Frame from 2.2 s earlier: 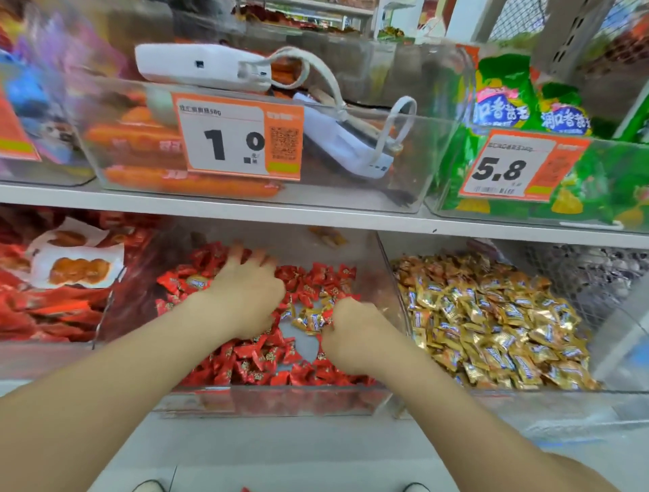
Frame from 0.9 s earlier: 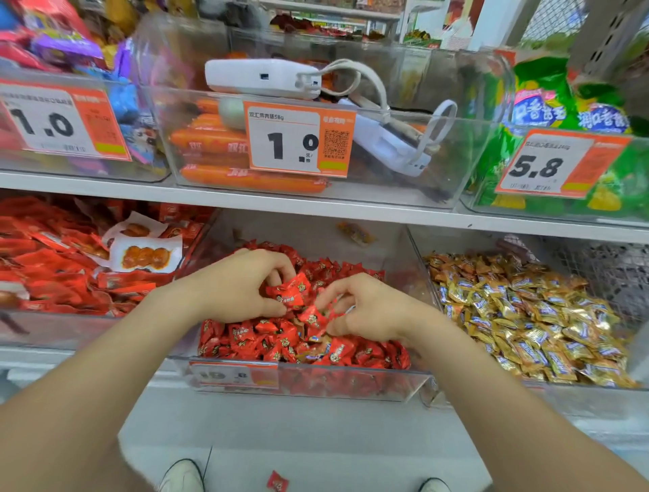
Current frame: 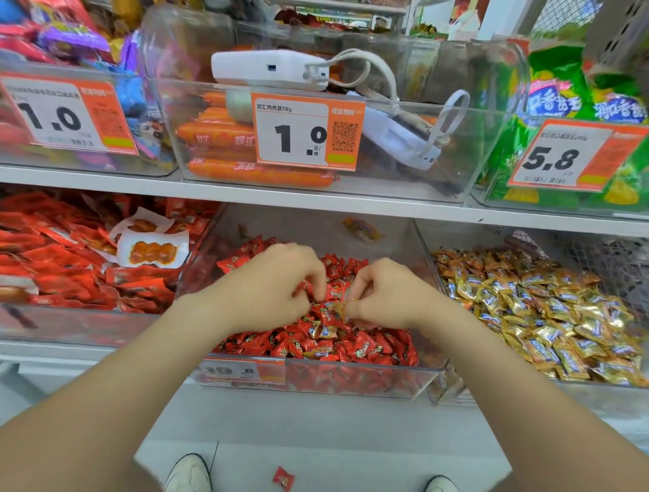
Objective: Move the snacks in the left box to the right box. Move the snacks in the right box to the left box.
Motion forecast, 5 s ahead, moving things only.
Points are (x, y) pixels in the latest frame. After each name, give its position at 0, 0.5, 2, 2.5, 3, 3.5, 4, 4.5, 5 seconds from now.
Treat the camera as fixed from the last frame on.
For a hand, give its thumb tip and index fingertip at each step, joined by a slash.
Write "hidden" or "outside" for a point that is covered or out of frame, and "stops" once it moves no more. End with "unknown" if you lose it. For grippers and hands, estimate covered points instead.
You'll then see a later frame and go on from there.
handful of gold-wrapped candies: (335, 321) (335, 321) (364, 303) (387, 292) (419, 277) (464, 255) hidden hidden hidden
gold-wrapped candy: hidden hidden hidden hidden hidden hidden (368, 266) (531, 290) (533, 294)
left hand: (302, 298)/(321, 298) (316, 340)/(321, 329) (339, 282)/(329, 293) (343, 304)/(332, 302) (362, 276)/(339, 278) (364, 290)/(350, 278) (368, 258)/(362, 266) (530, 289)/(519, 292) (532, 302)/(531, 294)
right hand: (349, 309)/(351, 311) (373, 293)/(344, 292) (377, 293)/(379, 279) (372, 304)/(368, 295) (398, 267)/(383, 281) (421, 264)/(406, 279) (451, 262)/(450, 282) (578, 290)/(550, 279) (565, 290)/(548, 291)

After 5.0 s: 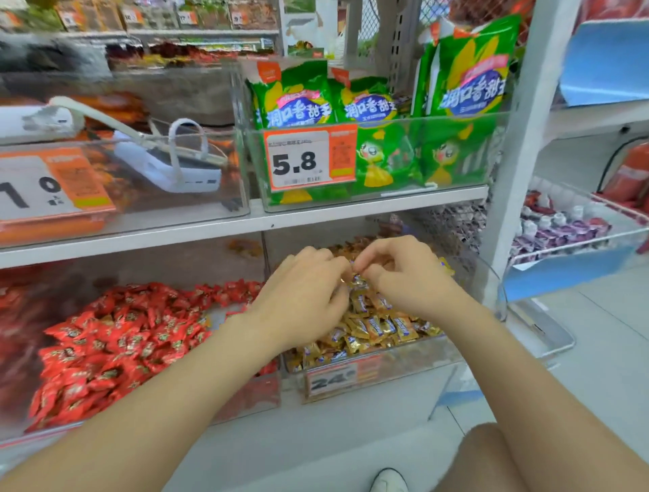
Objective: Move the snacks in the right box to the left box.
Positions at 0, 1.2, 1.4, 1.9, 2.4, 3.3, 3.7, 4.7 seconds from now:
left hand: (343, 286)/(349, 278) (108, 306)/(123, 305) (117, 296)/(131, 304) (153, 321)/(153, 335) (165, 316)/(176, 307) (160, 339)/(185, 342) (146, 347)/(149, 364) (165, 355)/(172, 355)
right hand: (373, 267)/(356, 272) (199, 334)/(195, 319) (202, 339)/(201, 320) (227, 299)/(228, 304) (217, 346)/(218, 330) (199, 297)/(203, 306) (200, 316)/(204, 306) (181, 301)/(203, 302)

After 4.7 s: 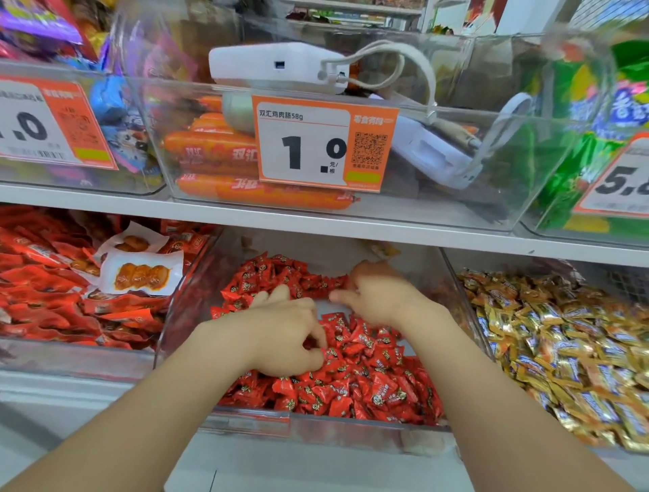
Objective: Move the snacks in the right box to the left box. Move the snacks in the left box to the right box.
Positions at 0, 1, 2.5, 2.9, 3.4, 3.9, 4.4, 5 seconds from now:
left hand: (329, 352)/(326, 351) (300, 314)/(310, 322) (571, 327)/(577, 316) (463, 334)/(453, 340) (294, 340)/(264, 294) (296, 346)/(265, 320) (306, 309)/(279, 268) (315, 336)/(287, 293)
right hand: (333, 291)/(356, 299) (350, 325)/(356, 318) (609, 316)/(592, 297) (539, 330)/(516, 330) (301, 326)/(277, 300) (359, 332)/(348, 325) (338, 295)/(327, 281) (323, 298)/(324, 277)

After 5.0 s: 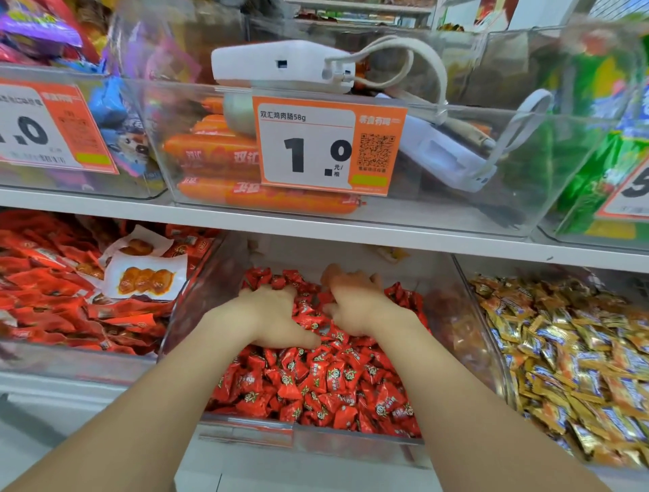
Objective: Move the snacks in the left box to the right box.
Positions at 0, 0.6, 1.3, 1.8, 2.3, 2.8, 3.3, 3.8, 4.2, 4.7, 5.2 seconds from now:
gold-wrapped candy: hidden hidden hidden hidden hidden hidden hidden hidden (336, 346) (354, 337) hidden
left hand: (321, 342)/(293, 297) (396, 373)/(397, 354) (311, 306)/(263, 294) (294, 320)/(287, 326) (297, 331)/(285, 332) (307, 362)/(308, 331) (318, 400)/(281, 331) (296, 371)/(321, 305) (282, 398)/(262, 345) (311, 386)/(307, 328) (339, 354)/(327, 328)
right hand: (329, 302)/(330, 281) (433, 320)/(442, 318) (387, 328)/(365, 324) (314, 297)/(293, 283) (308, 298)/(284, 289) (336, 258)/(320, 267) (343, 309)/(337, 294) (313, 392)/(307, 330) (353, 313)/(355, 296) (337, 350)/(337, 353) (373, 328)/(368, 315)

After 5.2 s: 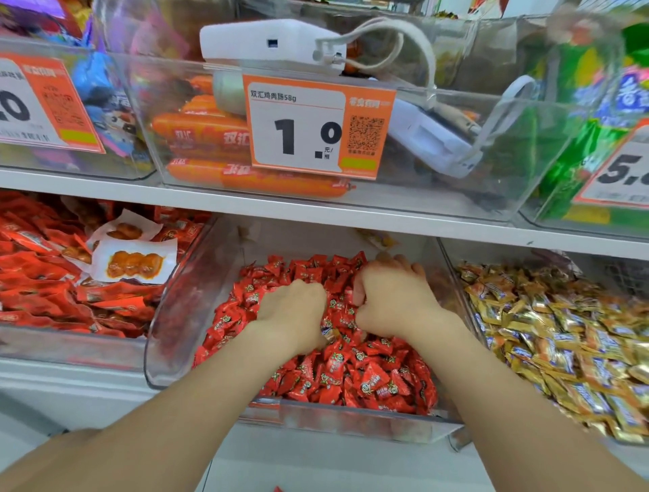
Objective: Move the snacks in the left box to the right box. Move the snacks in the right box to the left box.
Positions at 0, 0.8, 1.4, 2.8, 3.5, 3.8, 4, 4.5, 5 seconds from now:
gold-wrapped candy: (330, 334) (315, 317) (301, 301) hidden hidden hidden hidden hidden hidden
left hand: (328, 338)/(317, 313) (287, 314)/(284, 286) (305, 317)/(300, 301) (272, 402)/(244, 334) (271, 366)/(229, 376) (266, 371)/(239, 324) (274, 377)/(250, 290) (312, 353)/(319, 330) (257, 355)/(265, 317)
right hand: (362, 312)/(357, 300) (317, 327)/(337, 320) (368, 302)/(360, 317) (296, 381)/(291, 321) (337, 317)/(319, 305) (285, 345)/(270, 319) (302, 333)/(299, 322) (330, 271)/(322, 272) (282, 392)/(273, 332)

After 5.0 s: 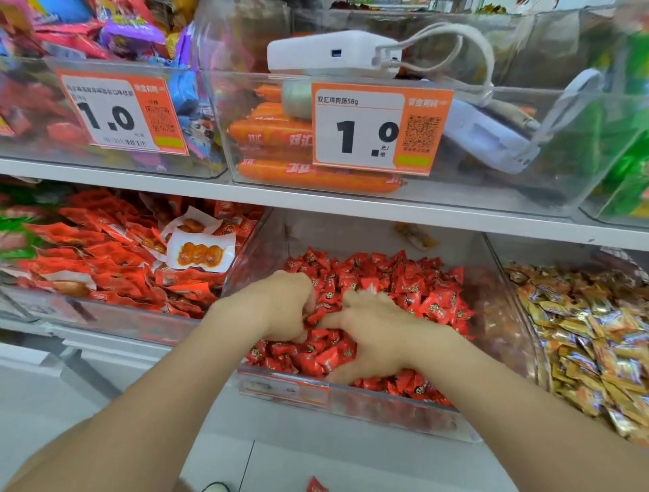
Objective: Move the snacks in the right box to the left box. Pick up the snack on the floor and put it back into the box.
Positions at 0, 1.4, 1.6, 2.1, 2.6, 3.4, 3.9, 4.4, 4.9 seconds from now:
clear plastic bin of red candies: (373, 330) (373, 330) (373, 330) (373, 330) (373, 330) (373, 330) (369, 321) (360, 304) (361, 303)
left hand: (304, 343)/(310, 309) (305, 356)/(315, 314) (312, 298)/(323, 278) (342, 345)/(328, 323) (409, 368)/(410, 345) (414, 342)/(397, 353) (266, 347)/(294, 350) (261, 336)/(298, 336) outside/(291, 482)
right hand: (327, 379)/(317, 323) (361, 384)/(388, 349) (381, 293)/(376, 293) (428, 363)/(391, 358) (469, 308)/(439, 302) (614, 347)/(571, 319) (433, 364)/(423, 366) (421, 357)/(407, 355) outside

